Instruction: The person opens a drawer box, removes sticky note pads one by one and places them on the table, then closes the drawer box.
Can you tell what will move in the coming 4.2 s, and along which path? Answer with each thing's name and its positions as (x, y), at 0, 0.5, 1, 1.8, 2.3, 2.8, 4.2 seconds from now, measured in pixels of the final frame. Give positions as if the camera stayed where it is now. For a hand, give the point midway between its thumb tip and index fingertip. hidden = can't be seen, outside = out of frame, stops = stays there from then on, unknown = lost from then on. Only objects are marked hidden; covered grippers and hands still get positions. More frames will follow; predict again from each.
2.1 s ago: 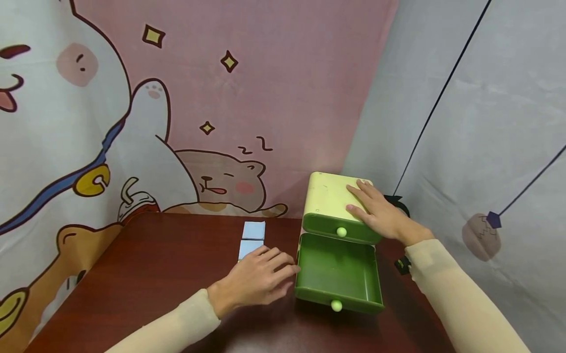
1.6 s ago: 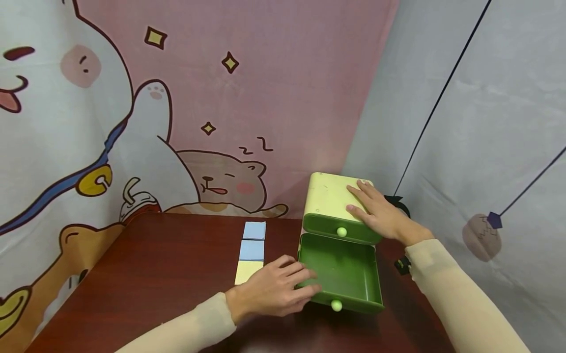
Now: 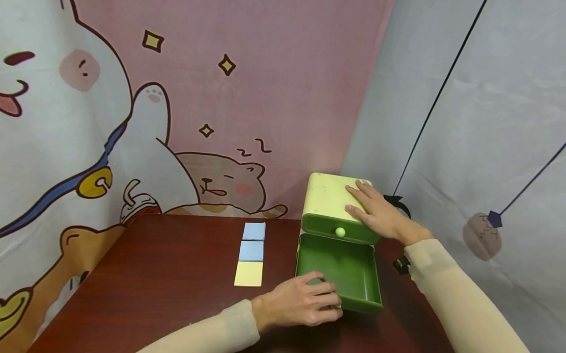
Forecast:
green drawer with round knob: (340, 276) (341, 271) (341, 267) (341, 258) (341, 253) (339, 249) (337, 248)
left hand: (343, 309) (344, 297) (344, 281) (342, 265) (342, 259) (341, 256) (341, 254)

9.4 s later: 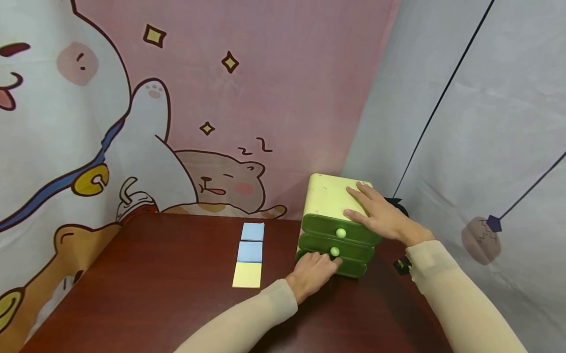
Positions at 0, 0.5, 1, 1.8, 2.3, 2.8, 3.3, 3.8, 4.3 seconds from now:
green drawer with round knob: (341, 268) (340, 271) (339, 272) (335, 275) (334, 279) (334, 283) (335, 286) stops
left hand: (339, 267) (338, 273) (336, 278) (336, 287) (336, 293) (335, 302) (337, 310) (336, 317) (335, 320)

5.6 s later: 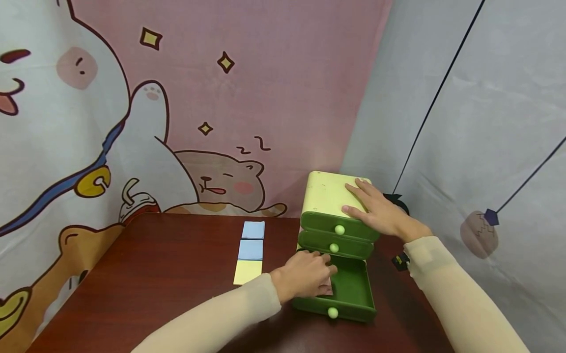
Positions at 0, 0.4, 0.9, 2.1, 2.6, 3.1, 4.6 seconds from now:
pink sticky note pad: (324, 287) (325, 284) (323, 281) (319, 281) (314, 277) (308, 280) (261, 274)
left hand: (337, 284) (332, 282) (331, 284) (328, 286) (331, 283) (332, 280) (287, 277)

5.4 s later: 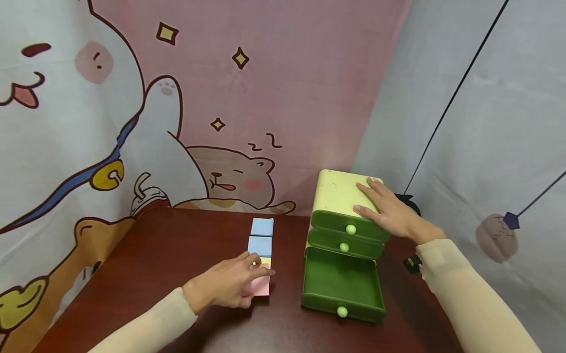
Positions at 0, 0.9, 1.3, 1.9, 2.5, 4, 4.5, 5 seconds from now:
pink sticky note pad: (258, 284) (257, 300) (258, 300) (258, 300) (259, 300) (254, 295) stops
left hand: (268, 287) (266, 302) (265, 303) (264, 304) (266, 303) (338, 316) (347, 318) (346, 314)

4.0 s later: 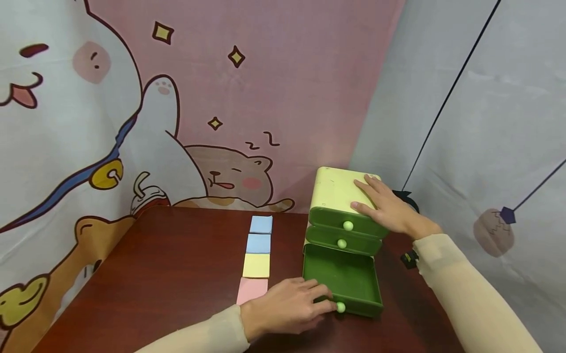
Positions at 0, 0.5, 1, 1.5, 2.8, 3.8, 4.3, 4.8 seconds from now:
green drawer with round knob: (341, 282) (342, 282) (341, 281) (341, 278) (340, 269) (344, 264) stops
left hand: (335, 312) (344, 314) (343, 311) (342, 307) (346, 287) (346, 272) (343, 270) unknown

